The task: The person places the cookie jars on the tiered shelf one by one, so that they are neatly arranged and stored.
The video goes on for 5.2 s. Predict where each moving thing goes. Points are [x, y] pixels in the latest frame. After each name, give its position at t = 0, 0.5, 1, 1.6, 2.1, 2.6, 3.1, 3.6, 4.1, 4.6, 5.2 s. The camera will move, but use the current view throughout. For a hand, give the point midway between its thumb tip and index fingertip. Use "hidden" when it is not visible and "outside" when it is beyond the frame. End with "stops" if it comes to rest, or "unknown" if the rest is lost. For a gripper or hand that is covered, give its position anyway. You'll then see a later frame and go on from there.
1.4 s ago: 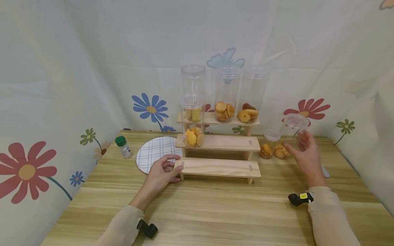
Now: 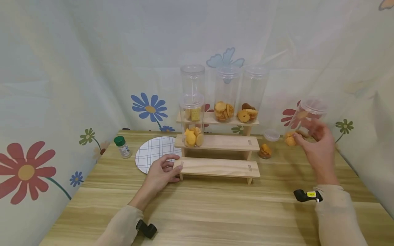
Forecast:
medium clear cookie jar: [303, 124] [305, 113] [275, 113] [232, 118] [222, 123] stops
right hand: [294, 127] [293, 119] [265, 119] [227, 123] [217, 128] [218, 128] [233, 127] [266, 119] [279, 119] [272, 130] [263, 139]

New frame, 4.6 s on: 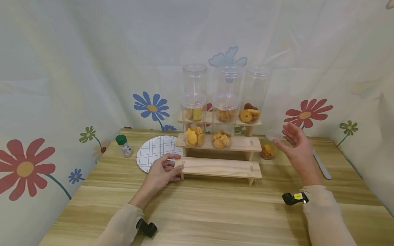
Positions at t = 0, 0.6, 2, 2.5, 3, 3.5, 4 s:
small clear cookie jar with pale lid: [270, 145] [270, 145] [281, 135] [281, 126] [264, 129] [255, 131] hidden
right hand: [275, 130] [266, 139] [274, 131] [275, 123] [259, 126] [252, 128] unknown

